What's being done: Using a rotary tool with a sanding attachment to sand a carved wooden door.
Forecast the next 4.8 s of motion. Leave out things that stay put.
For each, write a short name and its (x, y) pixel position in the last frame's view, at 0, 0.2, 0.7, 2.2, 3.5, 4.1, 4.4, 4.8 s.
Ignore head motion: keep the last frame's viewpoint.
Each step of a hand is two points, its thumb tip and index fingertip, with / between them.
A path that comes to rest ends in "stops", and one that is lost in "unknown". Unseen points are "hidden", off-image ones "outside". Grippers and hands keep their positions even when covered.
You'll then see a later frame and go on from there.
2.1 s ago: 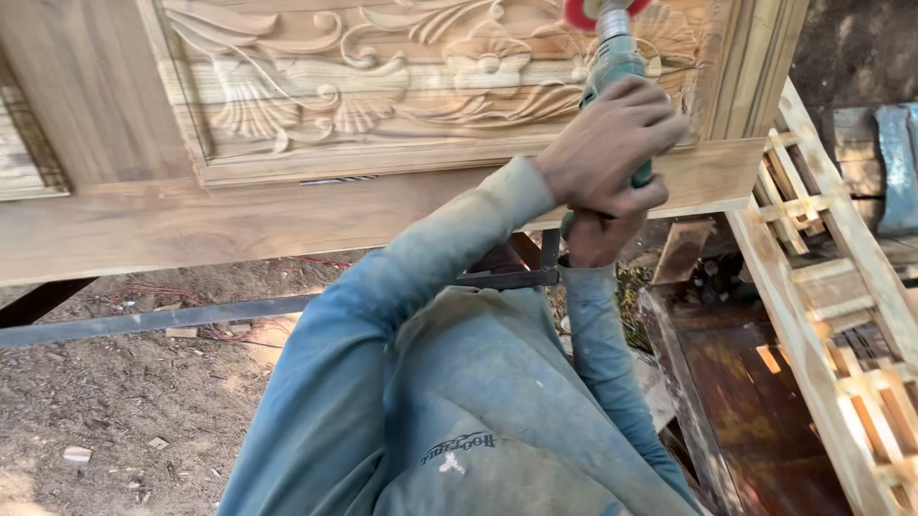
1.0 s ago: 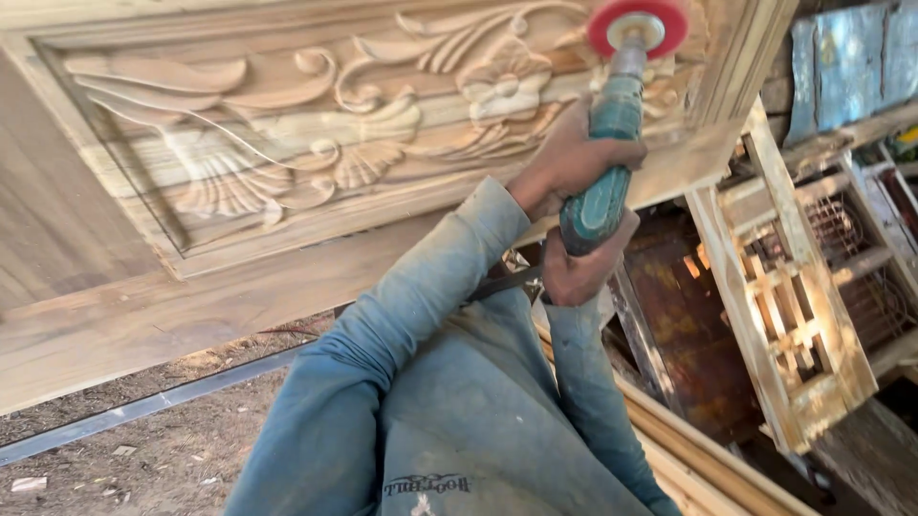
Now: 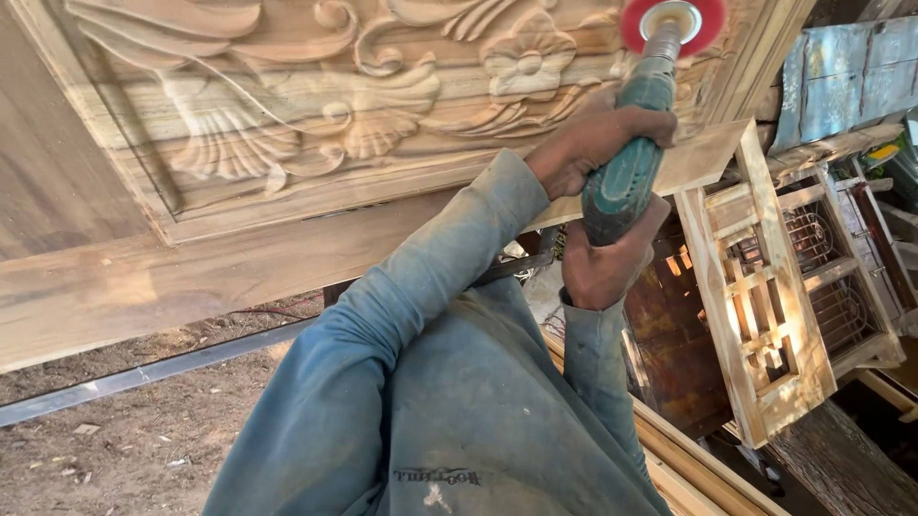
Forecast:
teal electric drill with red sanding wheel: (638, 129) (627, 123) (628, 114) (646, 113) (630, 127) (629, 117) (632, 117) (643, 119)
left hand: (666, 133)/(658, 123) (658, 120)/(650, 107) (654, 121)/(650, 91) (676, 124)/(666, 90) (660, 142)/(649, 90) (663, 120)/(634, 80) (676, 121)/(638, 81) (688, 114)/(658, 83)
right hand: (577, 216)/(636, 186) (575, 216)/(627, 182) (593, 207)/(637, 173) (623, 211)/(662, 184) (596, 215)/(650, 174) (594, 211)/(637, 172) (603, 210)/(644, 164) (624, 210)/(661, 161)

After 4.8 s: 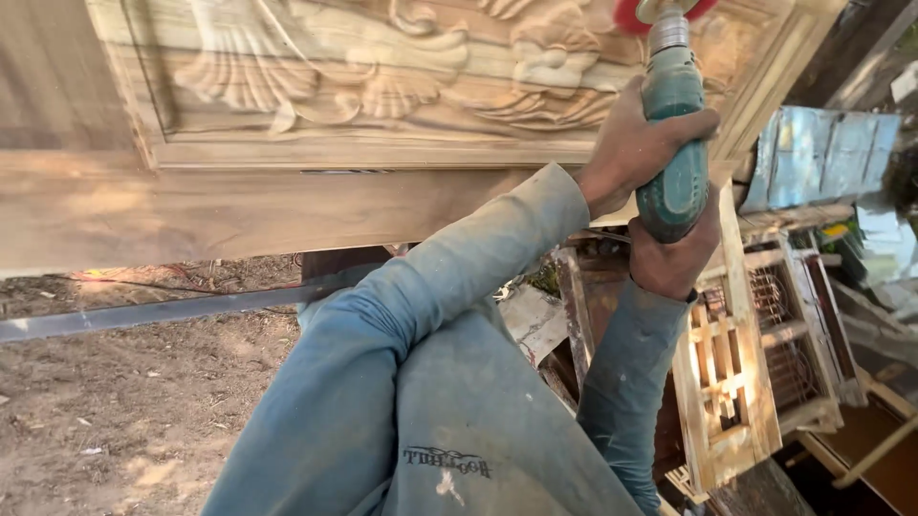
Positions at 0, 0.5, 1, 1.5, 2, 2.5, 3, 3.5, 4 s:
teal electric drill with red sanding wheel: (673, 120) (702, 119) (727, 170) (679, 101) (687, 118) (693, 105) (696, 111) (691, 100) (727, 163)
left hand: (720, 119)/(690, 90) (744, 105)/(717, 84) (759, 199)/(730, 134) (719, 112)/(692, 75) (722, 112)/(687, 77) (727, 115)/(702, 98) (739, 101)/(698, 75) (748, 99)/(705, 60) (772, 179)/(721, 115)
right hand: (640, 209)/(686, 163) (686, 208)/(715, 174) (632, 218)/(701, 207) (610, 184)/(662, 158) (624, 194)/(677, 155) (630, 196)/(682, 162) (638, 193)/(689, 154) (646, 187)/(695, 146) (641, 220)/(706, 199)

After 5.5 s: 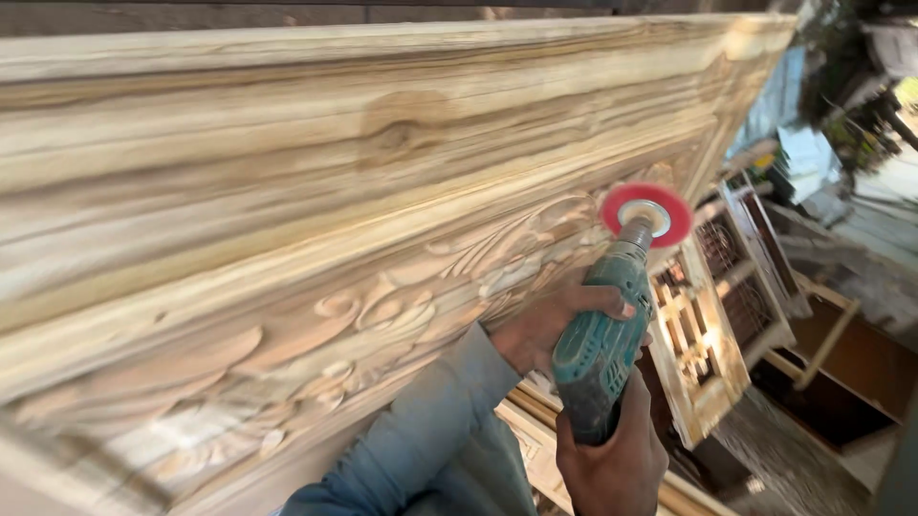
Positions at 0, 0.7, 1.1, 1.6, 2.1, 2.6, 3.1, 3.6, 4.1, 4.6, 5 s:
teal electric drill with red sanding wheel: (610, 318) (601, 332) (519, 481) outside (602, 475) (684, 351) (683, 326) (658, 310) (653, 311) (670, 333) (667, 330)
left hand: (627, 304)/(641, 285) (601, 305)/(632, 308) outside/(542, 429) outside outside/(649, 456) (748, 383)/(703, 342) (713, 322)/(692, 312) (693, 319)/(669, 305) (691, 318)/(663, 310) (710, 330)/(671, 324) (697, 328)/(669, 312)
right hand: (566, 405)/(630, 354) (549, 420)/(616, 364) outside/(579, 508) (569, 515)/(594, 462) (605, 443)/(606, 406) (631, 373)/(644, 348) (633, 371)/(648, 347) (591, 358)/(592, 342) (587, 357)/(585, 349) (616, 370)/(616, 365) (614, 372)/(617, 367)

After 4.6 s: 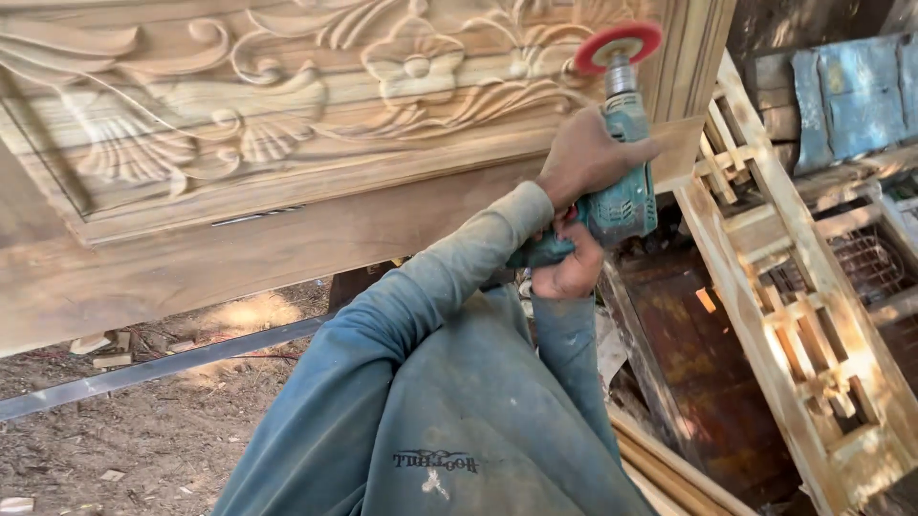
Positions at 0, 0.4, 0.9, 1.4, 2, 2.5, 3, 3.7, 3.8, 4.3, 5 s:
teal electric drill with red sanding wheel: (622, 165) (618, 160) (606, 153) (607, 134) (683, 115) (633, 112) (610, 105) (626, 159) (635, 157) (673, 112) (684, 116)
left hand: (662, 142)/(627, 157) (648, 144)/(626, 145) (634, 136)/(602, 135) (647, 113)/(622, 124) (722, 89)/(701, 80) (658, 83)/(662, 85) (634, 69)/(645, 76) (647, 119)/(658, 129) (666, 132)/(671, 138) (708, 95)/(689, 96) (721, 85)/(700, 92)
right hand: (568, 224)/(567, 217) (562, 221)/(565, 216) (553, 227)/(558, 221) (546, 217)/(557, 200) (641, 189)/(659, 167) (604, 189)/(646, 151) (578, 177)/(606, 155) (578, 218)/(617, 191) (589, 224)/(627, 204) (630, 192)/(648, 177) (655, 193)/(674, 161)

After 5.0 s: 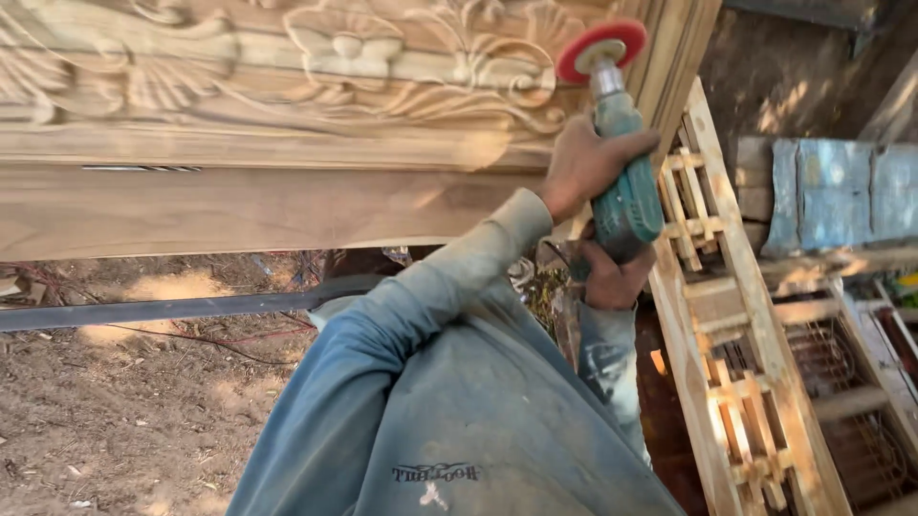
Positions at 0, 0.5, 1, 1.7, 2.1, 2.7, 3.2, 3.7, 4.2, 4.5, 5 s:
teal electric drill with red sanding wheel: (622, 161) (634, 138) (621, 136) (639, 151) (629, 131) (605, 105) (602, 88) (600, 85) (583, 83) (598, 88) (622, 97)
left hand: (658, 133)/(640, 139) (668, 112)/(642, 126) (650, 110)/(631, 120) (662, 117)/(640, 128) (653, 103)/(635, 117) (637, 76)/(628, 88) (628, 48)/(629, 64) (613, 37)/(627, 53) (588, 49)/(610, 38) (615, 48)/(627, 58) (641, 57)/(647, 71)
right hand: (584, 234)/(610, 206) (588, 222)/(603, 200) (584, 214)/(605, 187) (598, 223)/(612, 194) (595, 218)/(607, 188) (556, 189)/(577, 170) (572, 185)/(599, 143) (592, 177)/(608, 139) (586, 173)/(597, 119) (594, 186)/(606, 137) (609, 188)/(627, 147)

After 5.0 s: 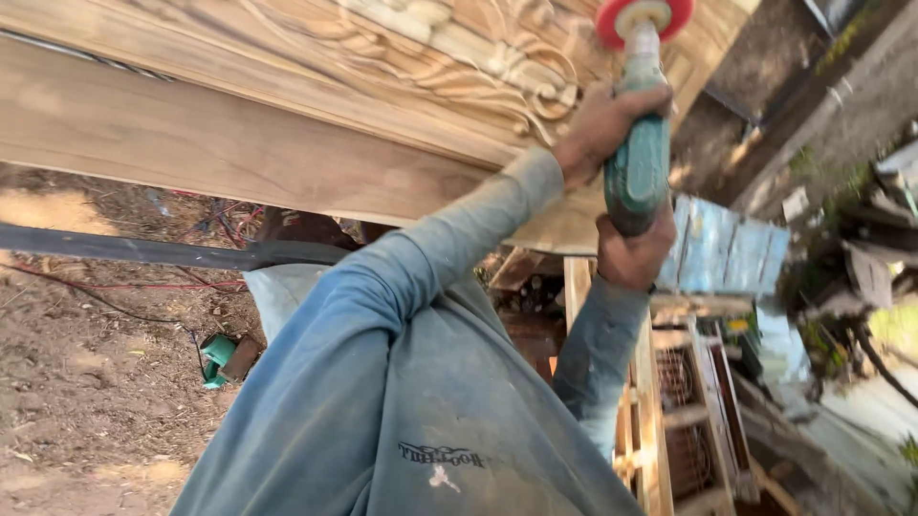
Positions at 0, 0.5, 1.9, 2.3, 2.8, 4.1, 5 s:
teal electric drill with red sanding wheel: (640, 132) (651, 131) (646, 119) (639, 122) (652, 151) (667, 351) (640, 306)
left hand: (667, 100)/(662, 113) (678, 91)/(676, 114) (664, 87)/(665, 100) (657, 101)/(656, 107) (681, 123)/(676, 137) (686, 404)/(702, 342) (676, 319)/(647, 288)
right hand: (609, 211)/(633, 179) (618, 214)/(644, 180) (620, 203)/(655, 157) (612, 204)/(648, 163) (631, 238)/(658, 201) (543, 316)/(585, 312) (606, 338)/(617, 315)

